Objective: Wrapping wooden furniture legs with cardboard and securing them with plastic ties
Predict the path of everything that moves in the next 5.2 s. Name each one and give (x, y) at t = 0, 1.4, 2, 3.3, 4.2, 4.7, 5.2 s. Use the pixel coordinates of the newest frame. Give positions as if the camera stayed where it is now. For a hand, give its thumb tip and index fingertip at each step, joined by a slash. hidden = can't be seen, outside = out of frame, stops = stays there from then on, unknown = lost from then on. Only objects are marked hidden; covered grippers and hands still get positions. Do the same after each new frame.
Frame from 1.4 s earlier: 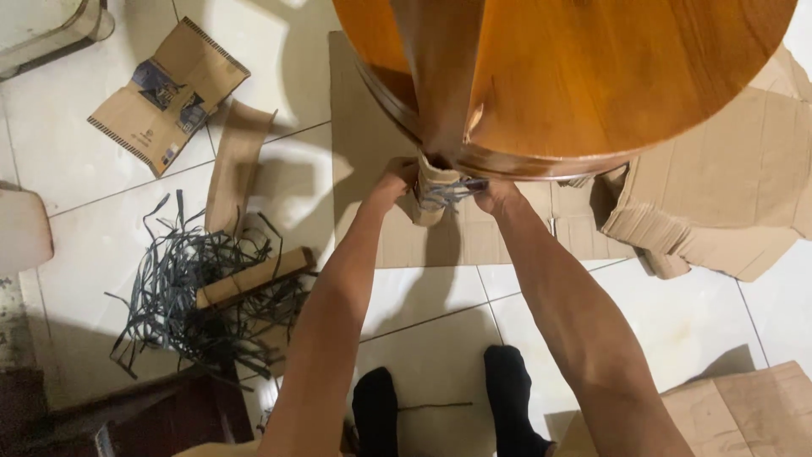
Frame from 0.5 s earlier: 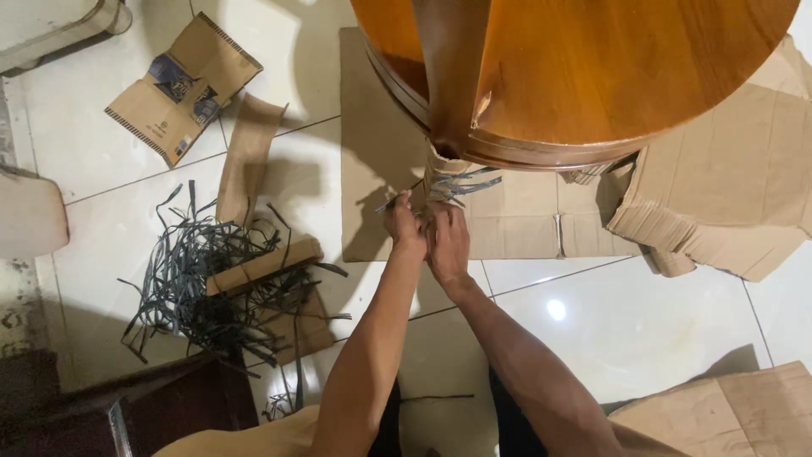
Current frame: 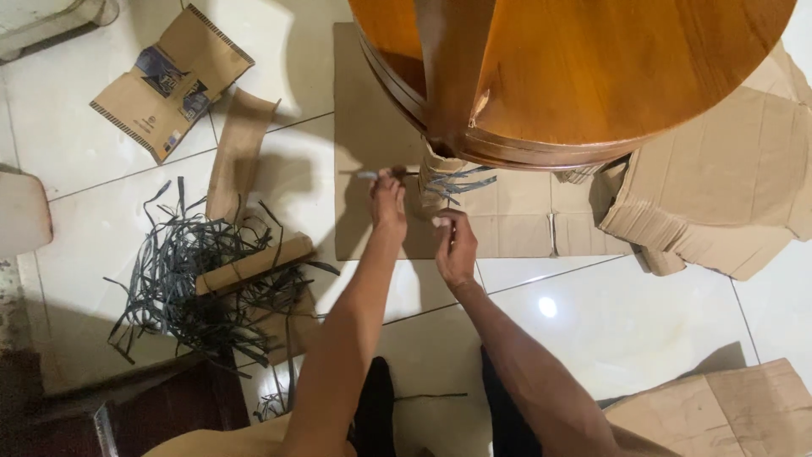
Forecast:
dark plastic tie: (409, 175) (406, 201) (417, 212) (426, 211) (429, 212) (426, 196) (431, 206)
left hand: (382, 168)/(378, 176) (407, 209)/(411, 200) (419, 213)/(420, 208) (418, 217)/(428, 206) (421, 206)/(419, 207) (393, 176)/(391, 185) (422, 201)/(416, 195)
right hand: (448, 219)/(441, 218) (402, 212)/(409, 214) (432, 217)/(428, 214) (429, 220)/(422, 215) (428, 220)/(429, 223) (452, 210)/(449, 216) (450, 218)/(443, 223)

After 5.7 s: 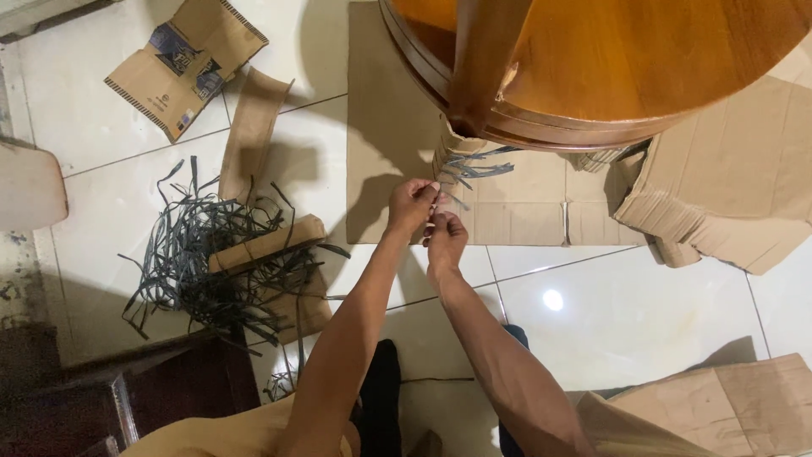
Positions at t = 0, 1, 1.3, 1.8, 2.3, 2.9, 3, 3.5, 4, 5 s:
left hand: (437, 187)/(436, 186) (436, 188)/(434, 188) (436, 188)/(433, 188) (436, 189)/(433, 186) (436, 191)/(434, 189) (426, 188)/(429, 185) (428, 193)/(430, 184) (423, 183)/(424, 181) (381, 236)/(378, 230) (318, 236)/(302, 229)
right hand: (439, 212)/(434, 217) (442, 201)/(446, 187) (444, 195)/(440, 195) (450, 191)/(451, 191) (443, 190)/(438, 188) (440, 191)/(439, 190) (441, 190)/(441, 190) (453, 186)/(447, 193) (471, 250)/(472, 253) (448, 265)/(449, 264)

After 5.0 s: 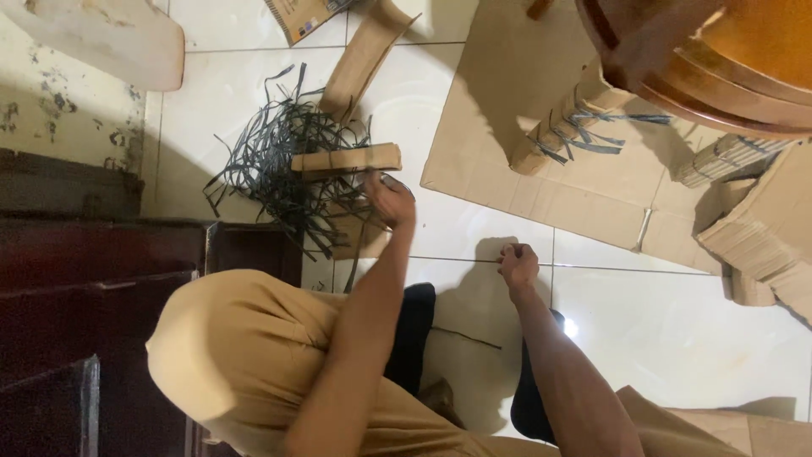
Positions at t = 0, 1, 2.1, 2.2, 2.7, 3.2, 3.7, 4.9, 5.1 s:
dark plastic tie: (365, 182) (568, 199) (511, 182) (512, 181) (508, 177) (510, 184) (522, 184) stops
left hand: (392, 183)/(380, 172) (506, 156)/(513, 140) (494, 200)/(502, 196) (494, 200)/(501, 200) (488, 203)/(493, 204) (514, 209)/(508, 211) (504, 186)/(515, 181) (493, 185)/(498, 184) (487, 181)/(492, 184)
right hand: (508, 247)/(508, 247) (578, 184)/(576, 180) (532, 202)/(534, 201) (529, 203)/(530, 201) (531, 192)/(528, 190) (525, 199)/(520, 187) (526, 191)/(520, 191) (554, 195)/(556, 196) (561, 189)/(560, 190)

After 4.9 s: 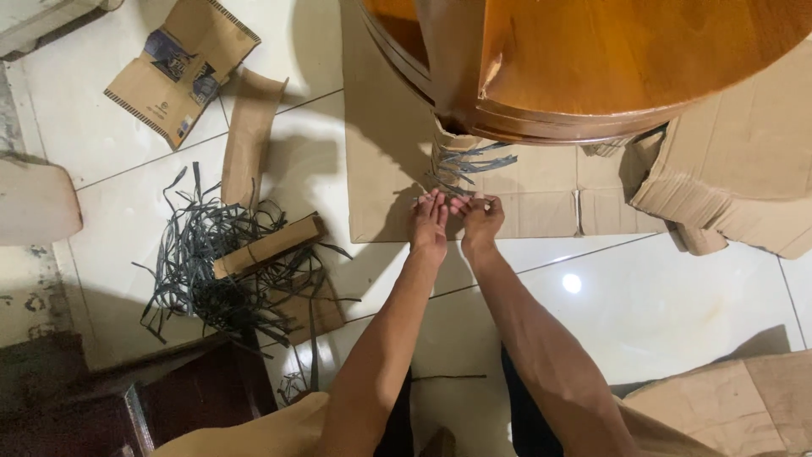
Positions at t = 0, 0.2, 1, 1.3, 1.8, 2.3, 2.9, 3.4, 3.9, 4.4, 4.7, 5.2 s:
dark plastic tie: (449, 193) (450, 190) (453, 191) (440, 191) (449, 194) (448, 199) (450, 199) (450, 198) (446, 196) (448, 201) (444, 196) (496, 215)
left hand: (420, 203)/(425, 200) (416, 198)/(422, 199) (447, 198)/(444, 201) (443, 199)/(442, 198) (445, 197)/(444, 194) (449, 192)/(443, 193) (451, 195)/(446, 196) (449, 195)/(446, 197) (446, 199)/(440, 198) (446, 202)/(447, 200) (436, 196)/(433, 197) (413, 204)/(401, 202)
right hand: (480, 195)/(481, 196) (487, 184)/(486, 185) (482, 173)/(480, 170) (481, 192)/(483, 171) (462, 197)/(460, 195) (445, 211)/(440, 216) (454, 205)/(451, 210) (457, 201)/(450, 205) (453, 197)/(450, 204) (452, 198)/(452, 205) (462, 190)/(461, 196) (519, 190)/(515, 197)

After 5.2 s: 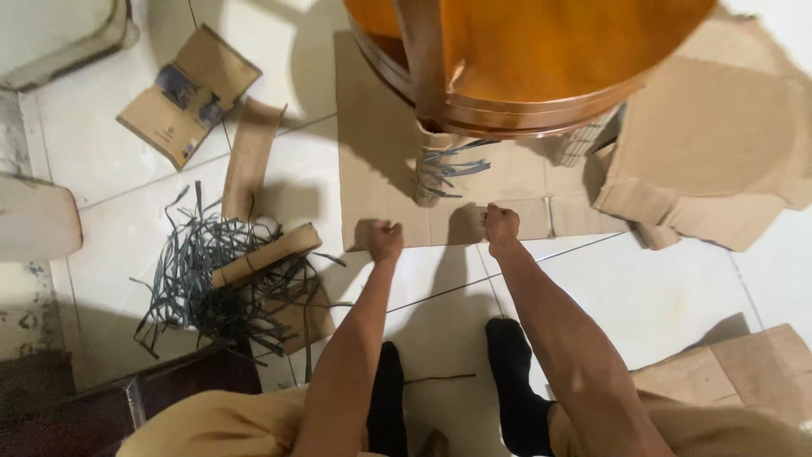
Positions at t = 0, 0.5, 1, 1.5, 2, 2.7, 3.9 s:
round wooden chair: (514, 57) (514, 57) outside outside outside (534, 28) (488, 73)
left hand: (399, 221)/(388, 220) (358, 40)/(318, 32) outside (393, 9)/outside (567, 13)/(441, 17) outside (386, 22)/outside
right hand: (492, 205)/(488, 211) (701, 48)/(687, 48) (681, 118)/(679, 82) (588, 121)/(667, 110) (651, 51)/(687, 18) (518, 149)/(610, 105) (607, 67)/(653, 58)

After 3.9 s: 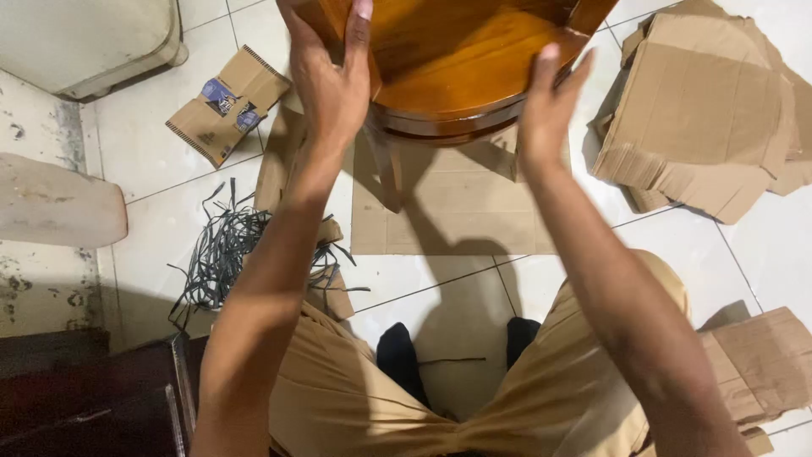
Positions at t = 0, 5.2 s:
round wooden chair: (457, 61) (284, 245)
left hand: (363, 13)/outside outside/(276, 435)

